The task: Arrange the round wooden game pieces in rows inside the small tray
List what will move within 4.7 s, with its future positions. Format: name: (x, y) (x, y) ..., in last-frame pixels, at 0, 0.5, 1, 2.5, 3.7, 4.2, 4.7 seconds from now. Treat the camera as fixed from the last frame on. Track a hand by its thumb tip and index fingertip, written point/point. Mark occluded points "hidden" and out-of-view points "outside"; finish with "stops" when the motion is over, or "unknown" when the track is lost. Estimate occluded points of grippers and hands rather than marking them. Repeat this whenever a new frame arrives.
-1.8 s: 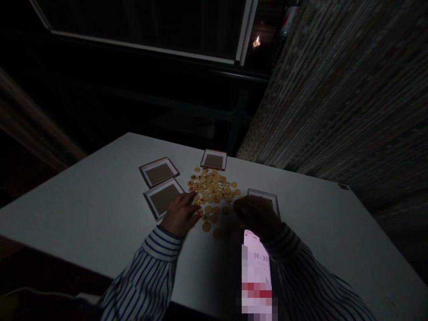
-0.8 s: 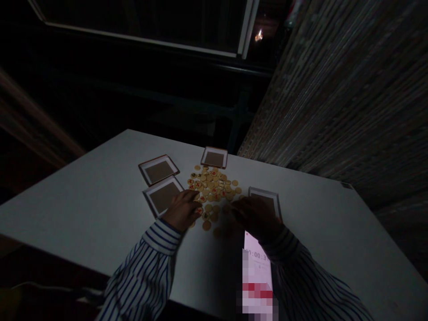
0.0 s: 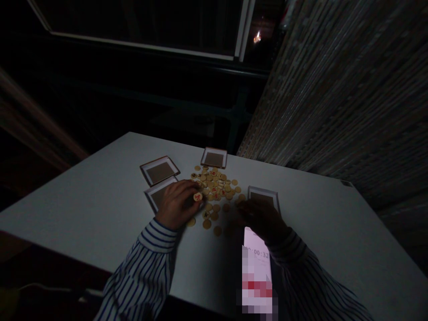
round wooden piece with red character: (198, 197) (219, 205) hidden hidden hidden hidden hidden
left hand: (199, 200)/(201, 192) (220, 207)/(221, 199) (243, 215)/(245, 212) (266, 215)/(265, 211) (265, 211)/(267, 210) (249, 202)/(250, 200) unknown
right hand: (242, 210)/(238, 210) (260, 213)/(255, 213) (277, 209)/(272, 209) (269, 212)/(266, 208) (267, 217)/(265, 207) (281, 214)/(276, 205) (275, 216)/(270, 213)

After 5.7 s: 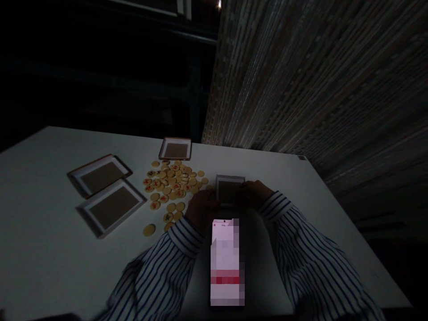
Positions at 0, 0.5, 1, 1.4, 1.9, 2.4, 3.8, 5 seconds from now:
left hand: (218, 205)/(220, 204) (218, 205)/(220, 204) (218, 205)/(219, 204) (219, 206)/(220, 205) (219, 204)/(221, 203) (220, 200)/(222, 196) (191, 226)/(191, 219) (178, 209)/(186, 206)
right hand: (240, 200)/(239, 200) (238, 200)/(238, 201) (238, 201)/(237, 202) (250, 200)/(245, 192) (250, 206)/(246, 200) (251, 200)/(249, 197) (207, 215)/(206, 212) (187, 216)/(184, 209)

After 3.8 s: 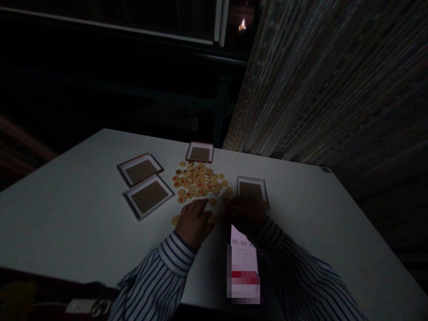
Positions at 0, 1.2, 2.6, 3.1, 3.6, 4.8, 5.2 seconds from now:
round wooden piece with red marking: hidden (205, 204) (207, 200) (223, 191) (245, 185) hidden hidden
round wooden game piece: hidden hidden (227, 196) (249, 192) (265, 190) hidden hidden
left hand: (211, 222)/(212, 217) (204, 203)/(209, 202) (205, 198)/(209, 198) (223, 191)/(223, 191) (246, 183)/(245, 184) (251, 193)/(252, 193) (251, 192)/(251, 192)
right hand: (227, 214)/(226, 212) (212, 210)/(209, 204) (226, 203)/(225, 193) (252, 195)/(248, 191) (265, 193)/(260, 189) (256, 195)/(252, 191) (256, 196)/(253, 192)

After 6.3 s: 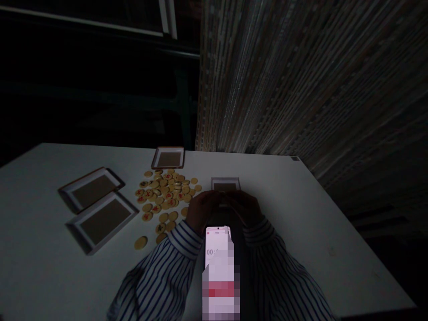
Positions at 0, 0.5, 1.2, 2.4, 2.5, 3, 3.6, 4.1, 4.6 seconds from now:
left hand: (220, 195)/(222, 193) (220, 196)/(221, 197) (221, 196)/(221, 196) (221, 197)/(222, 194) (221, 197)/(222, 194) (221, 196)/(221, 195) (211, 197)/(213, 194) (212, 200)/(216, 198) (212, 201)/(216, 199)

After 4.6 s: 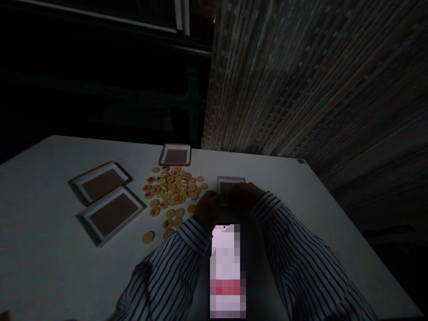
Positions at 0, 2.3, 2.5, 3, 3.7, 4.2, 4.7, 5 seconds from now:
left hand: (218, 199)/(222, 198) (218, 199)/(222, 198) (219, 200)/(222, 198) (218, 200)/(222, 198) (218, 200)/(222, 198) (217, 195)/(221, 193) (178, 196)/(180, 192) (168, 221)/(171, 211)
right hand: (231, 202)/(230, 200) (237, 200)/(235, 197) (244, 199)/(238, 195) (250, 208)/(245, 197) (248, 205)/(245, 197) (256, 196)/(253, 197) (258, 196)/(255, 195) (245, 201)/(241, 199)

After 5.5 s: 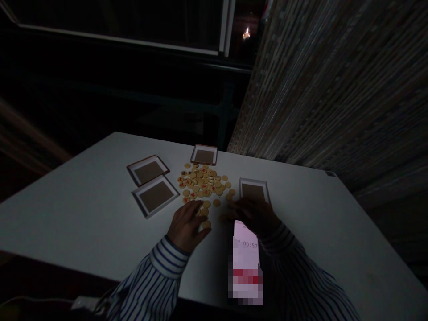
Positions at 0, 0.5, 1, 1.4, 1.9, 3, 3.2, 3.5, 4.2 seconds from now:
round wooden game piece: (207, 225) (206, 225) (205, 220) (204, 213) (214, 205) hidden hidden (221, 211) hidden
round wooden game piece: (223, 218) (224, 218) (224, 214) (224, 213) (229, 205) hidden hidden (226, 211) hidden
left hand: (207, 229)/(207, 218) (206, 229)/(205, 219) (206, 223)/(206, 214) (206, 217)/(205, 206) (215, 209)/(212, 202) (220, 217)/(224, 209) (221, 219)/(224, 210) (218, 215)/(221, 208) (220, 214)/(219, 209)
right hand: (237, 210)/(234, 208) (224, 218)/(220, 215) (224, 218)/(220, 216) (225, 218)/(221, 215) (229, 212)/(225, 210) (228, 215)/(223, 213) stops

